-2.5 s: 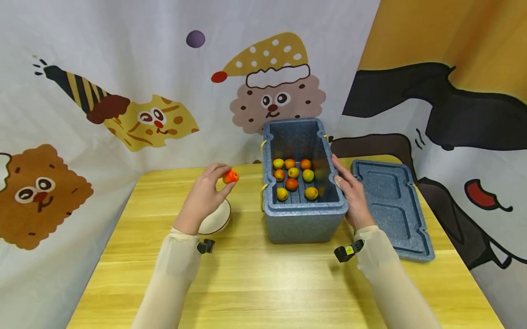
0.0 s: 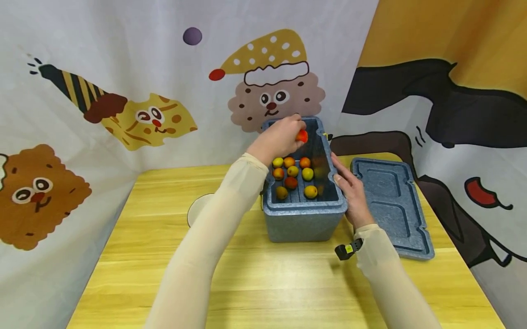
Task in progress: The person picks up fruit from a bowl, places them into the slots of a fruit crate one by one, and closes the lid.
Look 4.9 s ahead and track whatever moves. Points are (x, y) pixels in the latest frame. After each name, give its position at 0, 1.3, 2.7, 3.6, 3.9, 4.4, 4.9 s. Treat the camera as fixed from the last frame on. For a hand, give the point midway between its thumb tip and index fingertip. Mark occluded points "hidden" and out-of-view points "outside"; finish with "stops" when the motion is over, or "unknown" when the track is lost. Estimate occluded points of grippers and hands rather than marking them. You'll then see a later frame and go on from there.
small red-orange fruit: (302, 137) (297, 169) stops
blue-gray foam crate lid: (391, 206) (391, 206) (391, 206) (391, 206) (391, 206) (390, 210) (410, 201)
left hand: (306, 137) (305, 136) (365, 177) (361, 211) (357, 211) (359, 211) (376, 202)
right hand: (335, 165) (336, 164) (444, 188) (433, 218) (429, 217) (428, 218) unknown

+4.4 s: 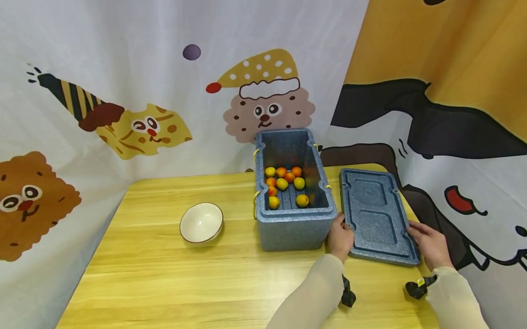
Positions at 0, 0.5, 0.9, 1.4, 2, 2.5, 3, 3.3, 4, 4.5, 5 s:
blue-gray foam crate lid: (376, 215) (393, 205) (408, 182) (386, 163) (333, 156) (299, 158) (287, 157) (288, 152) (330, 105) (325, 162) (300, 168)
left hand: (348, 218) (363, 209) (377, 187) (343, 168) (292, 164) (258, 165) (248, 167) (249, 163) (249, 145) (245, 157) (247, 156)

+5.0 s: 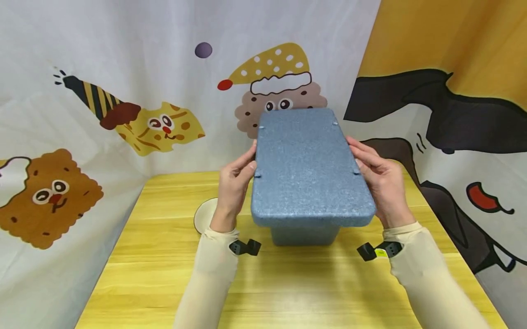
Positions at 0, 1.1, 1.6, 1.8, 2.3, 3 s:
left hand: (256, 153) (268, 148) (269, 150) (269, 152) stops
right hand: (355, 152) (344, 152) (342, 153) stops

